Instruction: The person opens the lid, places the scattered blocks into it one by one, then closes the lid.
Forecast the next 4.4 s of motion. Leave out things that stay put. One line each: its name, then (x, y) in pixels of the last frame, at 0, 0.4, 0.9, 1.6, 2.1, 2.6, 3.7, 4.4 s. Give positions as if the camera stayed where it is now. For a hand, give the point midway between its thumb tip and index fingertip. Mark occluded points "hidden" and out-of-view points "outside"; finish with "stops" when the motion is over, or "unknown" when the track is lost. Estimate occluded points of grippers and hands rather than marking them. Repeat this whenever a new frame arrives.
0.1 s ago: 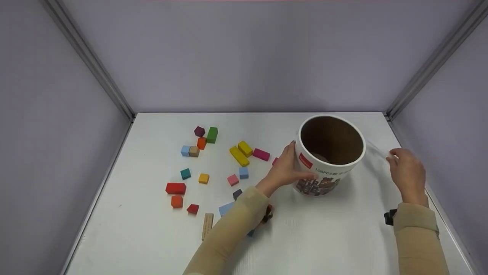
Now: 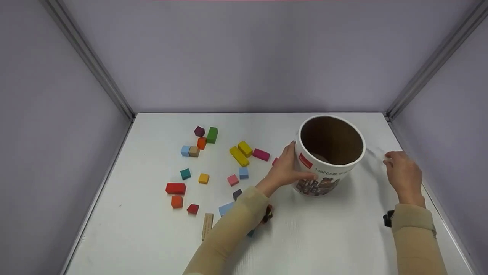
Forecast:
white shape-sorter lid: (377, 154) (373, 162) (375, 166) (380, 166) stops
right hand: (386, 159) (376, 174) (370, 182) (362, 159) (340, 166) stops

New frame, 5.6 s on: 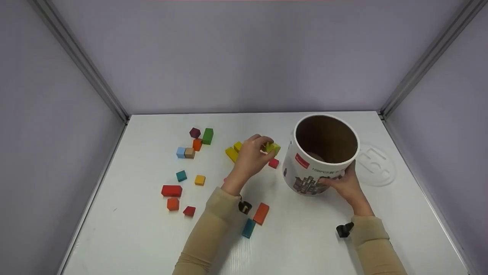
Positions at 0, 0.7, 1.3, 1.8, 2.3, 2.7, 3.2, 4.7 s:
yellow-green cube: (273, 148) (304, 141) (312, 145) hidden hidden hidden hidden hidden
left hand: (274, 147) (303, 139) (311, 141) (287, 131) (274, 150) (273, 160) (274, 169) (272, 165)

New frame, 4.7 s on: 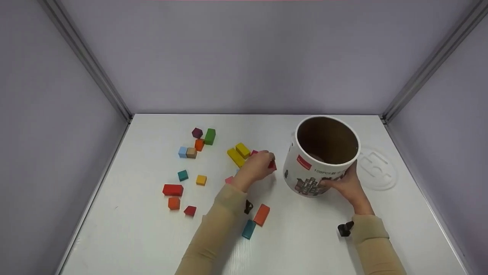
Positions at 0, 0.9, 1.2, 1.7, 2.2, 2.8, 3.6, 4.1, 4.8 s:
pinkish-red cube: (273, 166) (287, 145) (296, 141) (307, 139) (308, 145) hidden hidden hidden hidden
left hand: (274, 167) (290, 146) (298, 141) (310, 139) (313, 135) (296, 160) (281, 203) (274, 209) (270, 210)

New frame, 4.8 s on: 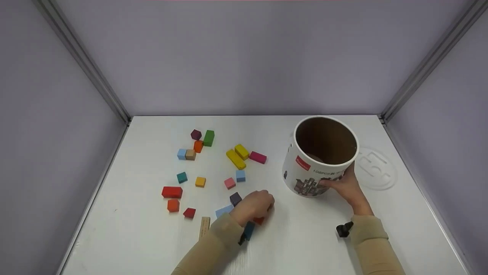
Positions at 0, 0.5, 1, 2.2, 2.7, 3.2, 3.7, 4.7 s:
orange rectangular block: (260, 218) (265, 206) (270, 194) (293, 145) (306, 143) (308, 143) hidden hidden
left hand: (270, 211) (272, 205) (274, 194) (294, 146) (307, 142) (312, 142) (310, 143) (268, 185)

